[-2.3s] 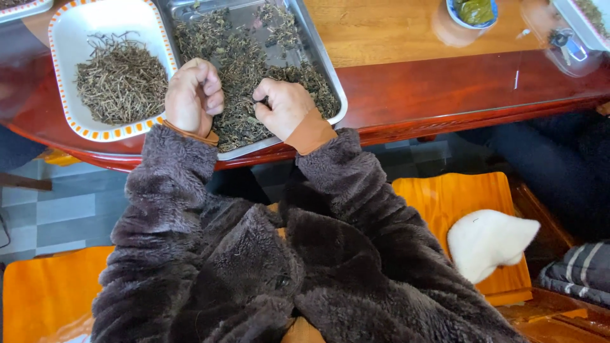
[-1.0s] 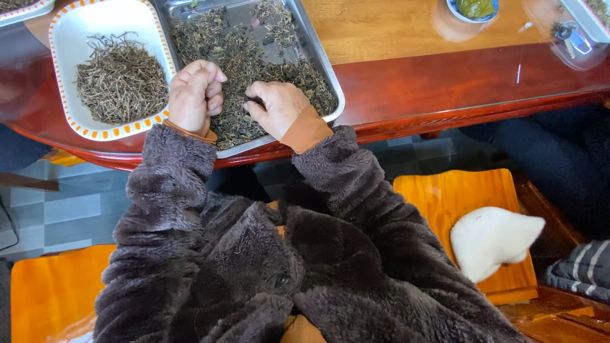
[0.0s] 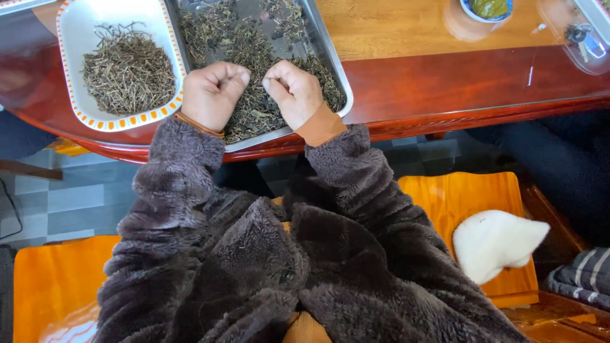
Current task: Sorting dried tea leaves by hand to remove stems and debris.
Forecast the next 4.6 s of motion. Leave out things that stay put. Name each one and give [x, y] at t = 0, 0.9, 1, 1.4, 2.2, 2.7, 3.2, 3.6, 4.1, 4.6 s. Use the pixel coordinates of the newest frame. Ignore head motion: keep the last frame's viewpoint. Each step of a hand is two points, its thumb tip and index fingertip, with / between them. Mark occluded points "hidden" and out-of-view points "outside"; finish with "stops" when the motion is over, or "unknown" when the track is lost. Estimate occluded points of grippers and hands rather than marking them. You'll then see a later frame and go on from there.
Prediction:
thin dried tea stem: hidden hidden [250, 94] [246, 77] [254, 86] [248, 79] [254, 87] hidden hidden hidden
left hand: [248, 75]/[250, 74] [237, 96]/[237, 94] [238, 95]/[238, 95] [244, 77]/[245, 77] [253, 89]/[253, 91] [245, 81]/[245, 85] [250, 90]/[252, 91] [232, 67]/[237, 70] [224, 60]/[232, 63] [229, 58]/[237, 62]
right hand: [267, 81]/[266, 86] [265, 86]/[263, 89] [265, 86]/[263, 89] [268, 76]/[260, 75] [263, 86]/[259, 84] [262, 89]/[258, 67] [261, 86]/[255, 83] [282, 66]/[283, 78] [287, 66]/[287, 73] [254, 64]/[250, 69]

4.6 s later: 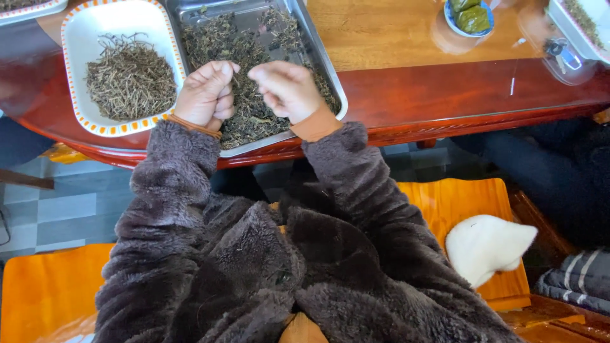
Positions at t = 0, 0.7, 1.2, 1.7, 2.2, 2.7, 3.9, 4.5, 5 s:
dried tea sprig: [235, 74] [244, 82] [249, 80] [249, 84] [250, 83] [250, 83] [252, 84] hidden hidden
left hand: [229, 67]/[237, 71] [240, 73]/[244, 80] [244, 80]/[250, 75] [247, 83]/[248, 81] [245, 81]/[250, 75] [249, 83]/[246, 80] [254, 84]/[252, 82] [235, 72]/[231, 59] [247, 96]/[244, 87]
right hand: [253, 73]/[249, 78] [243, 83]/[245, 89] [250, 79]/[251, 87] [250, 83]/[251, 90] [257, 81]/[253, 91] [254, 79]/[252, 90] [253, 78]/[253, 87] [271, 74]/[276, 73] [284, 71]/[272, 72]

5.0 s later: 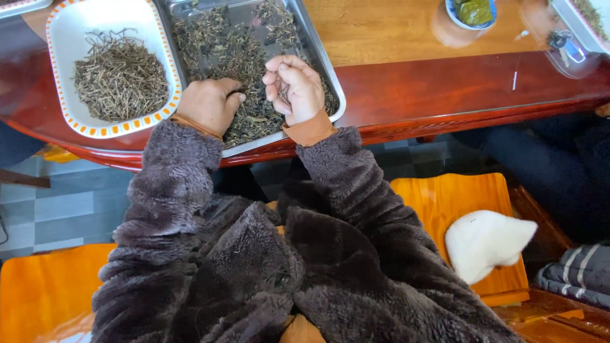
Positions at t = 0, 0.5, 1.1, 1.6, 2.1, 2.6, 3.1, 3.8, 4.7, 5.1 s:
dried tea sprig: hidden hidden hidden hidden hidden hidden [233, 70] [246, 78] hidden hidden
left hand: [243, 93]/[240, 83] [239, 82]/[234, 91] [205, 65]/[208, 71] [196, 67]/[199, 57] [236, 82]/[220, 81] [227, 89]/[224, 86] [229, 72]/[229, 68] [238, 74]/[243, 71] [234, 68]/[217, 79] [231, 68]/[225, 79]
right hand: [281, 67]/[268, 68] [268, 68]/[277, 77] [269, 69]/[258, 71] [269, 68]/[258, 71] [268, 68]/[257, 70] [272, 68]/[261, 69] [266, 71]/[258, 73] [254, 79]/[254, 85] [267, 72]/[271, 81] [271, 80]/[278, 85]

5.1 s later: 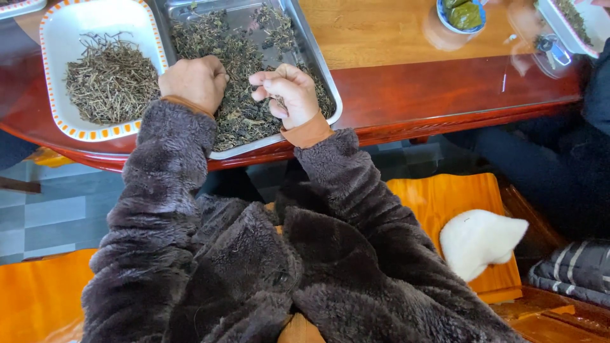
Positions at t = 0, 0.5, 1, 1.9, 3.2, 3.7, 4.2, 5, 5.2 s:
dried green tea leaf with stem: hidden hidden hidden hidden hidden [243, 95] [240, 82] [247, 86] [249, 88]
left hand: [226, 70]/[219, 80] [240, 70]/[239, 75] [246, 78]/[248, 78] [245, 78]/[249, 77] [249, 103]/[245, 96] [239, 88]/[239, 98] [234, 71]/[241, 77] [246, 82]/[246, 91] [245, 83]/[244, 93]
right hand: [266, 82]/[273, 87] [275, 73]/[281, 75] [246, 85]/[250, 88] [254, 80]/[256, 90] [273, 80]/[269, 73] [273, 78]/[265, 72] [251, 86]/[247, 85] [251, 85]/[255, 93] [257, 79]/[257, 91]

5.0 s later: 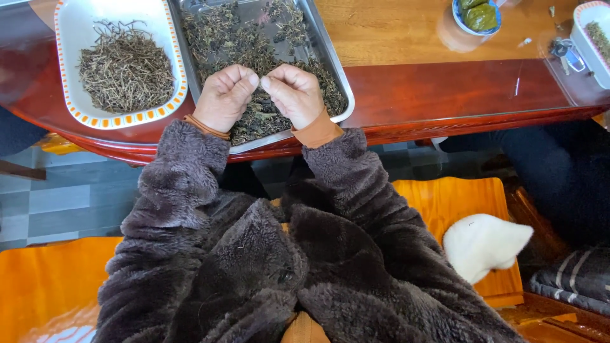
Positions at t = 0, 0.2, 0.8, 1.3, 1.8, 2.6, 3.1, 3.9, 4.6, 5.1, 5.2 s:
dried green tea leaf with stem: [259, 81] [261, 83] [222, 88] hidden hidden hidden hidden hidden hidden hidden hidden
left hand: [258, 77]/[258, 86] [257, 78]/[256, 88] [216, 58]/[220, 66] [212, 38]/[219, 42] [233, 60]/[209, 77] [228, 74]/[221, 78] [235, 69]/[229, 73] [271, 81]/[270, 83] [268, 81]/[268, 83] [267, 80]/[267, 79] [263, 79]/[265, 76]
right hand: [264, 80]/[267, 89] [270, 74]/[269, 86] [271, 71]/[274, 86] [274, 72]/[271, 77] [273, 76]/[268, 81] [279, 79]/[273, 80] [279, 77]/[273, 78] [270, 78]/[270, 77] [285, 69]/[280, 76] [284, 77]/[281, 73] [285, 77]/[280, 73]

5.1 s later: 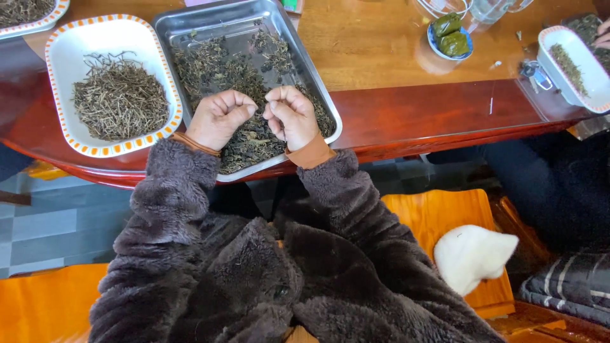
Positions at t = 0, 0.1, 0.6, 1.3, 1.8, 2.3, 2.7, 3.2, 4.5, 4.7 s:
left hand: [256, 104]/[257, 103] [253, 103]/[254, 101] [251, 101]/[251, 103] [199, 70]/[200, 86] [250, 90]/[238, 84] [250, 104]/[244, 112] [246, 105]/[252, 112] [252, 108]/[252, 120] [236, 107]/[230, 103] [242, 113]/[243, 112]
right hand: [273, 101]/[270, 97] [274, 100]/[269, 97] [264, 103]/[271, 103] [275, 105]/[266, 102] [271, 106]/[263, 103] [277, 102]/[268, 98] [275, 95]/[268, 95] [254, 111]/[259, 112] [280, 100]/[270, 95] [283, 89]/[269, 96]

